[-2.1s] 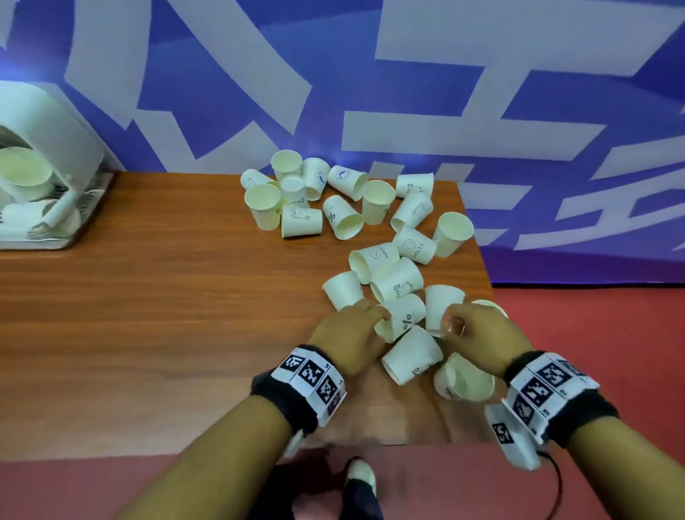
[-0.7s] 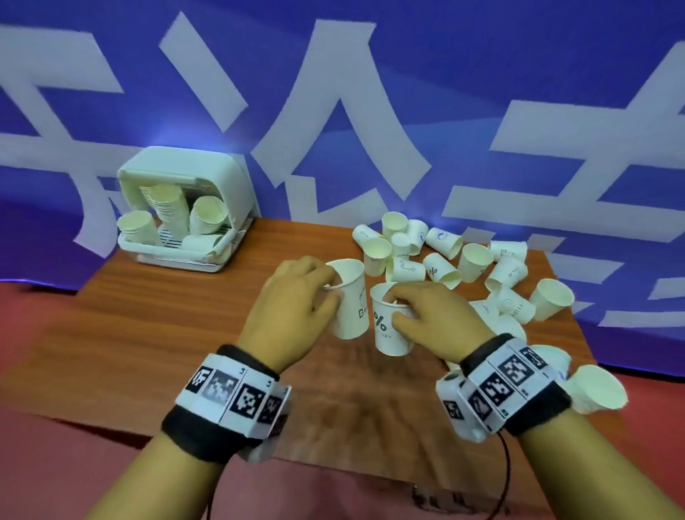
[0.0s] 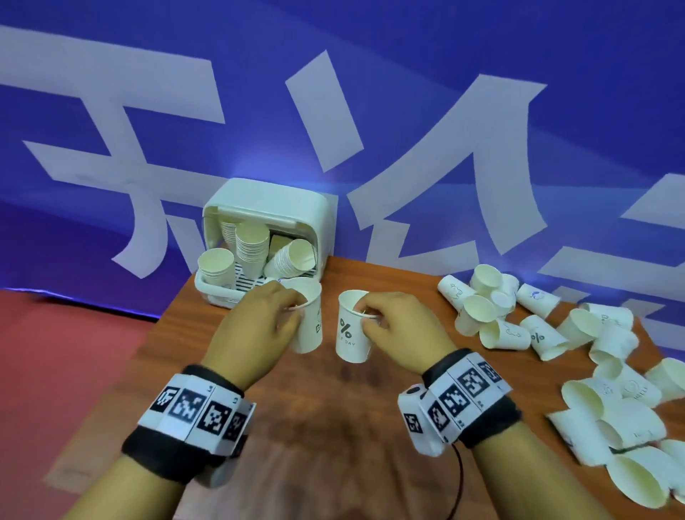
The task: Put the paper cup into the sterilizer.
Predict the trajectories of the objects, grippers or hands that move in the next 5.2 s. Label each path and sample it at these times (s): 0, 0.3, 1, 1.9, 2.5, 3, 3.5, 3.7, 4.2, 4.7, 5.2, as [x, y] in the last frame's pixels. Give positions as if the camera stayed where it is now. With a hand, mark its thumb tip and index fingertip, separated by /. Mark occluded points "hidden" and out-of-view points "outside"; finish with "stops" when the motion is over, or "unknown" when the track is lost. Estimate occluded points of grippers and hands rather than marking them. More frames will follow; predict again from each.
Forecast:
white paper cup with dark print: [305, 314] [264, 267] [191, 219] [202, 247] [185, 244] hidden hidden hidden hidden hidden hidden
white paper cup with percent sign: [354, 326] [324, 294] [260, 266] [228, 256] [206, 223] [209, 245] [216, 254] [218, 255] [218, 255] [218, 255] hidden
left hand: [299, 311]/[307, 305] [253, 275]/[263, 267] [199, 238]/[204, 234] [194, 259]/[212, 261] [189, 233]/[193, 208] [187, 237]/[193, 210] [191, 247]/[199, 222] [197, 240]/[204, 215] [291, 261]/[302, 239] [451, 301]/[457, 273] [477, 313]/[482, 295]
right hand: [367, 320]/[352, 315] [333, 290]/[321, 289] [267, 263]/[261, 262] [230, 252]/[229, 251] [208, 232]/[209, 231] [209, 255]/[208, 256] [214, 267]/[211, 265] [214, 256]/[211, 252] [311, 269]/[306, 267] [474, 319]/[466, 318] [511, 337]/[498, 317]

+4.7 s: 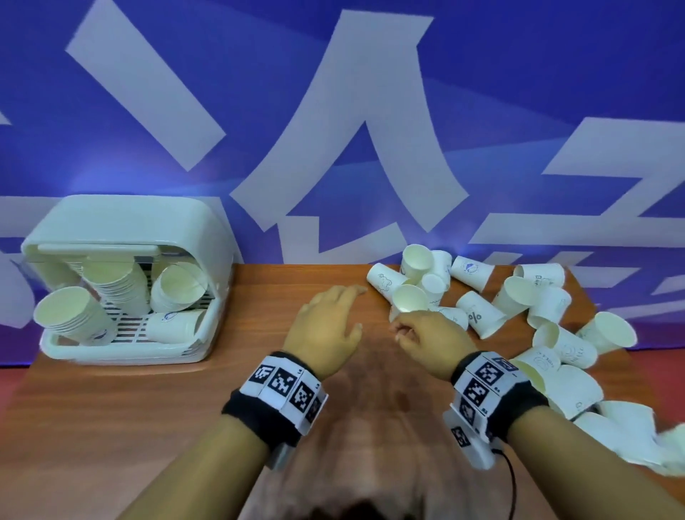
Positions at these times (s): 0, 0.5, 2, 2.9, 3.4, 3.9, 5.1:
white paper cup with small print: [408, 302] [410, 304] [192, 319] [31, 294] [9, 285] [50, 303] [43, 309]
white paper cup with line drawing: [449, 317] [434, 326] [290, 338] [124, 320] [110, 312] [109, 315] [48, 313]
left hand: [363, 321]/[367, 282] [405, 314]/[409, 290] [152, 325]/[165, 327] [1, 311]/[13, 302] outside/[3, 306] [22, 344]/[18, 336] [29, 328]/[50, 307]
right hand: [397, 332]/[388, 330] [447, 330]/[433, 308] [277, 342]/[280, 334] [115, 313]/[114, 314] [93, 309]/[99, 308] [93, 313]/[98, 312] [35, 313]/[43, 310]

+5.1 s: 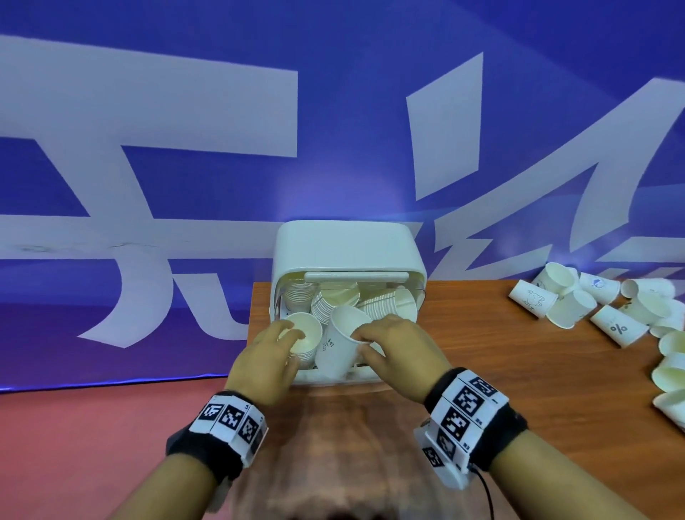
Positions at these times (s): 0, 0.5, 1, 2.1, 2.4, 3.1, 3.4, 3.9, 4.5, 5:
white paper cup with line drawing: [341, 341] [308, 323] [310, 331] [307, 336] stops
white paper cup with cartoon drawing: [532, 298] [532, 298] [532, 298] [532, 298] [532, 298] [540, 298] [528, 297] [533, 309] [528, 306] [430, 320]
white paper cup with dog drawing and lettering: [570, 308] [570, 308] [570, 308] [570, 308] [570, 308] [572, 308] [569, 306] [577, 308] [585, 314] [488, 331]
left hand: [296, 354]/[303, 332] [275, 314]/[263, 268] [293, 308]/[286, 262] [631, 396]/[623, 351] [616, 359]/[612, 322] [554, 312]/[558, 289] [554, 307]/[560, 288] [552, 319]/[552, 289] [558, 330]/[536, 283] [464, 345]/[429, 290]
right hand: [359, 343]/[349, 339] [328, 360]/[328, 360] [311, 356]/[300, 345] [632, 413]/[611, 403] [649, 385]/[630, 374] [588, 309]/[584, 288] [577, 306]/[583, 286] [586, 308]/[582, 287] [601, 341]/[595, 284] [505, 349]/[509, 327]

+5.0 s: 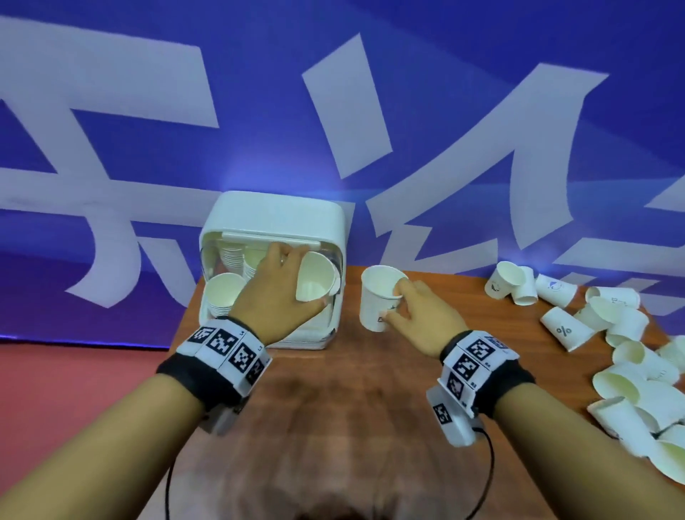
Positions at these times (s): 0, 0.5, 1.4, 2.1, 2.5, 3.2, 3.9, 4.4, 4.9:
white paper cup with cartoon drawing: [316, 278] [221, 266] [229, 293] [199, 286] hidden hidden hidden hidden hidden
white paper cup with dog drawing and lettering: [380, 298] [310, 302] [273, 291] [224, 279] [222, 289] stops
white paper cup with dark logo: [504, 280] [504, 280] [504, 280] [504, 280] [504, 280] [504, 280] [508, 276] [496, 285] [466, 302]
plain white paper cup: [524, 286] [524, 286] [524, 286] [524, 286] [524, 286] [524, 286] [525, 281] [515, 286] [502, 321]
left hand: [330, 298]/[310, 248] [238, 285]/[213, 234] [236, 309]/[227, 265] [213, 298]/[192, 236] [219, 294]/[202, 237] [441, 307]/[438, 276] [520, 281]/[521, 266] [499, 285]/[501, 283] [475, 299]/[473, 294]
right hand: [384, 312]/[396, 295] [315, 299]/[312, 297] [274, 294]/[277, 295] [228, 302]/[229, 300] [223, 303]/[217, 278] [470, 325]/[459, 305] [533, 290]/[534, 273] [515, 292]/[527, 265] [508, 312]/[506, 304]

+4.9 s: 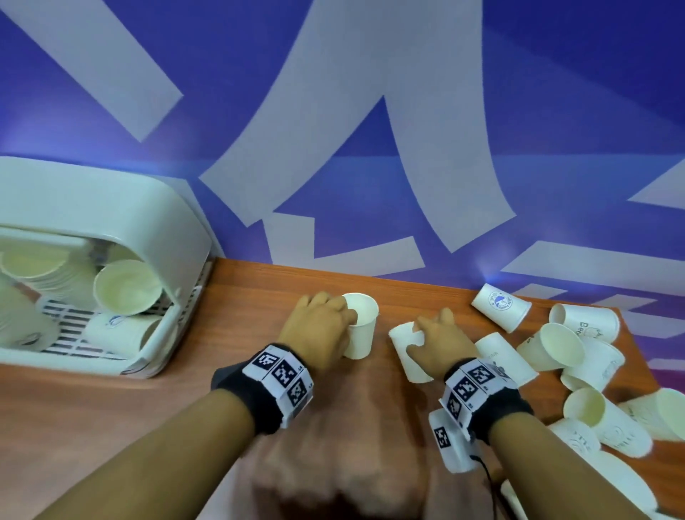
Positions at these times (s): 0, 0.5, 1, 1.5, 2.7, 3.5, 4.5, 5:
white paper cup with dark logo: [359, 324] [228, 320] outside outside outside hidden hidden hidden
plain white paper cup: [412, 351] [294, 362] [40, 342] outside outside outside stops
left hand: [349, 329]/[356, 319] [203, 332]/[224, 315] outside outside outside outside outside/[379, 476] outside
right hand: [410, 345]/[415, 330] [292, 356]/[296, 350] outside/[1, 338] outside outside outside outside outside

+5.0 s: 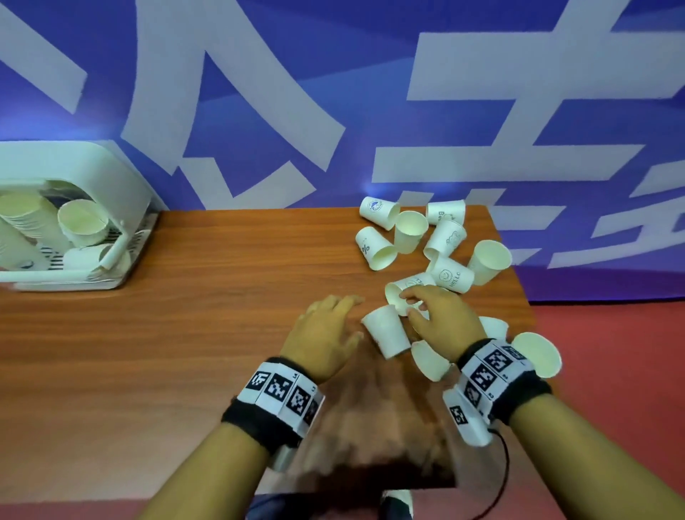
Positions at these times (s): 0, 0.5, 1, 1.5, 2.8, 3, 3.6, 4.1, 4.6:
white paper cup with percent sign: [430, 359] [456, 352] [462, 351] [380, 327] outside outside outside outside outside
white paper cup with cartoon drawing: [534, 355] [525, 355] [532, 353] [447, 303] [15, 267] [2, 257] outside outside outside
left hand: [362, 333]/[364, 296] [455, 370]/[447, 335] [465, 357]/[462, 342] [375, 313]/[381, 296] outside outside [22, 262]/[43, 256] outside outside
right hand: [410, 310]/[400, 296] [520, 349]/[527, 335] [539, 359]/[530, 350] [453, 300]/[442, 288] [39, 275]/[48, 279] [29, 271]/[42, 275] [17, 271]/[26, 268] outside [19, 262]/[21, 263]

